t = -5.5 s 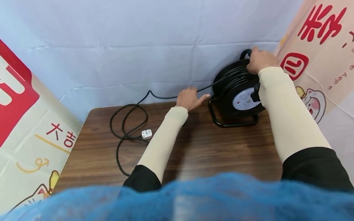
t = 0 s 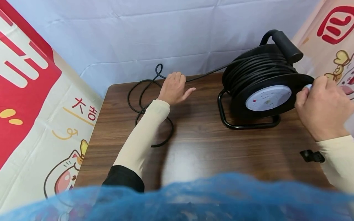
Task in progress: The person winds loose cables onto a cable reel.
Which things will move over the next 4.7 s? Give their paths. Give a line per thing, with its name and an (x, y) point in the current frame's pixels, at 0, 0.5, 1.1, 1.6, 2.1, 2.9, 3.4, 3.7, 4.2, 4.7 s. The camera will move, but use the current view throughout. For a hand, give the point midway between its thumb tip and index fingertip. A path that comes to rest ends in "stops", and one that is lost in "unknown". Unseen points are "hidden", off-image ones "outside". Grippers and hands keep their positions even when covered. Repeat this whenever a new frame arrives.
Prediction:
right hand: (319, 86) (319, 89) (311, 98) (304, 104) (297, 108) (289, 112) (283, 115) (281, 116) (278, 118) (275, 119)

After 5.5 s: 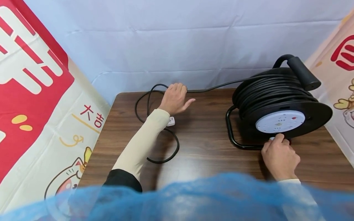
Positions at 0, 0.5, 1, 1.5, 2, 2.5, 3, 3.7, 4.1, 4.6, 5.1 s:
black cable with white plug: (157, 107) (154, 108) (154, 109) (154, 112) (154, 113) (155, 113) (155, 114) (154, 115) (154, 116) (153, 117) (155, 119)
left hand: (192, 97) (188, 98) (188, 98) (189, 104) (190, 105) (192, 106) (192, 108) (190, 110) (190, 109) (186, 109) (192, 109)
right hand: (280, 141) (275, 142) (274, 142) (273, 142) (269, 142) (267, 142) (263, 141) (258, 140) (256, 139) (251, 135) (249, 131)

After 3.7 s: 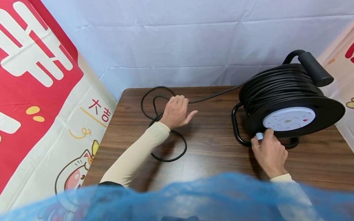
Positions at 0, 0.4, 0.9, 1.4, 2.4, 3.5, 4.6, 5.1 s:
black cable with white plug: (160, 111) (160, 111) (159, 113) (161, 114) (164, 115) (163, 115) (166, 112) (168, 112)
left hand: (196, 106) (196, 105) (192, 106) (198, 106) (200, 103) (200, 105) (205, 102) (210, 99)
right hand: (265, 138) (263, 137) (258, 132) (256, 128) (257, 125) (262, 119) (269, 115) (275, 113)

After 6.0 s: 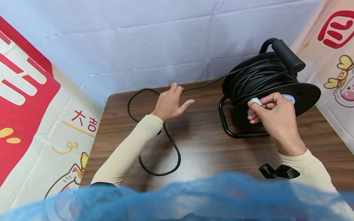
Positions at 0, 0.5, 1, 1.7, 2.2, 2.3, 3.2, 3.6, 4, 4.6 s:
black cable with white plug: (153, 114) (153, 108) (153, 109) (154, 108) (155, 108) (155, 108) (156, 108) (155, 109) (154, 109) (155, 106)
left hand: (192, 97) (190, 89) (191, 92) (191, 92) (190, 93) (190, 92) (191, 94) (190, 92) (183, 97) (183, 94)
right hand: (257, 103) (261, 101) (263, 100) (271, 98) (278, 98) (277, 98) (279, 90) (287, 87) (293, 84) (304, 80)

